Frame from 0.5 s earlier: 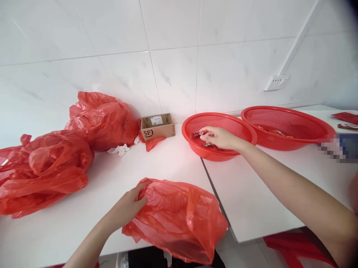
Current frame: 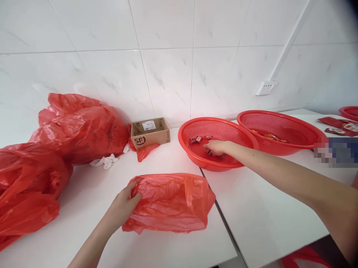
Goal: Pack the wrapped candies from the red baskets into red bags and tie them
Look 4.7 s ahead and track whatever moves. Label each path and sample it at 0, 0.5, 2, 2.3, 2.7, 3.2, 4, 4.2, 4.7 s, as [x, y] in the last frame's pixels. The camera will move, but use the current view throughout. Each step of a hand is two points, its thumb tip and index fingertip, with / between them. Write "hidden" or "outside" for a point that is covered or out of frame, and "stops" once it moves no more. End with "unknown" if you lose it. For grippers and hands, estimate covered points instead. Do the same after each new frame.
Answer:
red plastic bag: [169, 203] [171, 199] [175, 207] [175, 206] [175, 204] [162, 207] [172, 202] [170, 206] [160, 215]
dark red wrapped candies: [214, 152] [212, 151] [177, 211] stops
red candy with round white label: [207, 131] [207, 131] [207, 131] [208, 149] [211, 146] [164, 208] stops
small red and white wrapped candies: [196, 139] [196, 139] [196, 139] [196, 139] [196, 139] [196, 139] [195, 146] [195, 143] [159, 190]
left hand: [142, 192]/[144, 181] [144, 188]/[149, 176] [150, 192]/[155, 179] [151, 191]/[155, 180] [151, 192]/[156, 178] [146, 193]/[142, 169] [147, 193]/[142, 178] [147, 193]/[142, 176] [145, 190]/[142, 170]

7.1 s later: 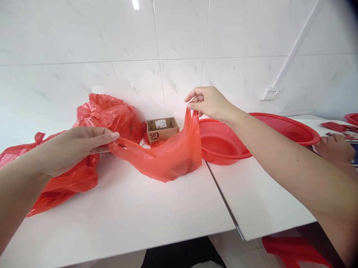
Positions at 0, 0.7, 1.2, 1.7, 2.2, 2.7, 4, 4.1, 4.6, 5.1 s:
red plastic bag: [171, 159] [152, 182] [148, 174] [152, 184] [155, 166] [160, 175] [166, 180] [167, 181] [160, 188] [160, 189]
left hand: [114, 133]/[115, 135] [152, 131]/[153, 138] [153, 157]/[157, 158] [142, 154]/[150, 147] [134, 174]/[139, 176] [153, 167]/[154, 170] [161, 166]/[162, 165] [159, 165]/[156, 171] [143, 159]/[146, 167] [152, 160]/[152, 168]
right hand: [186, 109]/[186, 103] [135, 127]/[133, 121] [149, 129]/[145, 132] [146, 148]/[153, 155] [168, 133]/[173, 140] [165, 148]/[163, 150] [145, 157]/[147, 163] [142, 159]/[140, 160] [149, 180]/[148, 166] [159, 150]/[151, 157]

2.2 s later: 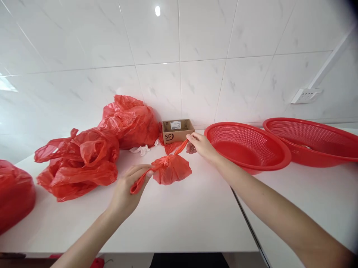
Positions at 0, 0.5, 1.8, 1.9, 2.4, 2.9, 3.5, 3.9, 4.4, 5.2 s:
red plastic bag: [171, 169] [175, 178] [183, 185] [184, 187] [176, 192] [177, 194] [173, 178] [172, 185] [161, 188] [158, 195]
left hand: [152, 176]/[156, 177] [169, 169]/[170, 172] [178, 169]/[178, 168] [176, 168]/[173, 174] [161, 160]/[163, 169] [170, 162]/[169, 171] [168, 171]/[168, 169] [164, 168]/[164, 166] [158, 157]/[158, 148] [157, 170]/[157, 170]
right hand: [186, 136]/[190, 144] [181, 151]/[179, 153] [163, 159]/[165, 165] [161, 161]/[158, 161] [165, 182]/[164, 167] [177, 153]/[168, 160] [180, 163]/[191, 173] [171, 163]/[167, 162] [165, 162]/[168, 159] [166, 167]/[163, 171]

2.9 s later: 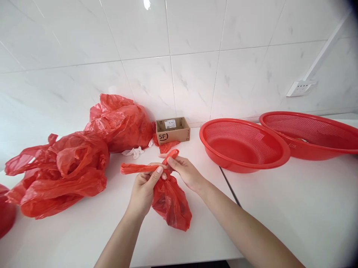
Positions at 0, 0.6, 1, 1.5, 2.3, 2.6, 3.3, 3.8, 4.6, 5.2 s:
red plastic bag: [171, 203] [165, 185] [164, 193] [151, 198] [150, 204] [155, 215] [139, 215] [140, 225] hidden hidden
left hand: [161, 167]/[161, 176] [160, 176]/[160, 174] [155, 173]/[154, 171] [147, 162]/[146, 152] [147, 176]/[148, 176] [148, 172]/[149, 174] [104, 163]/[106, 181] [100, 150]/[96, 180] unknown
right hand: [169, 156]/[160, 163] [172, 168]/[185, 178] [162, 168]/[157, 166] [155, 168]/[158, 164] [158, 172]/[155, 176] [156, 169]/[151, 173] [153, 186]/[151, 186] [133, 198]/[146, 205] [141, 183]/[141, 184] [161, 174]/[160, 179]

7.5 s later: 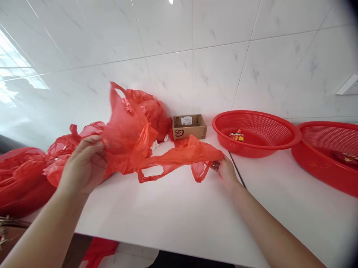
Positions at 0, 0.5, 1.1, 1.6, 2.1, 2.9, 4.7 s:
red plastic bag: [182, 156] [192, 158] [189, 165] [185, 173] [184, 168] [189, 178] [208, 216]
crumpled red plastic bag: [126, 134] [132, 160] stops
red and yellow wrapped candies: [237, 136] [237, 136] [237, 136] [237, 136] [237, 136] [237, 136] [236, 147]
left hand: [107, 145]/[105, 140] [162, 171]/[160, 161] [171, 171]/[174, 167] [171, 170]/[177, 169] [166, 162]/[162, 160] [175, 179]/[164, 170] [170, 193]/[169, 181]
right hand: [214, 155]/[213, 153] [218, 154]/[218, 153] [216, 154]/[220, 150] [200, 174]/[195, 171] [203, 162]/[198, 158] [202, 184]/[197, 165] [235, 137]/[234, 133]

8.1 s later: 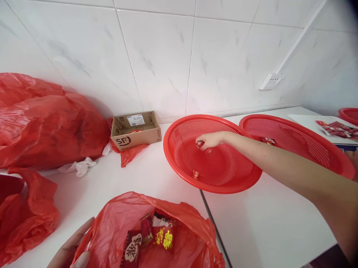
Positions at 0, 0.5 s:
small red wrapped candies: [200, 144] [192, 165]
right hand: [198, 145]/[200, 149] [198, 172]/[198, 171]

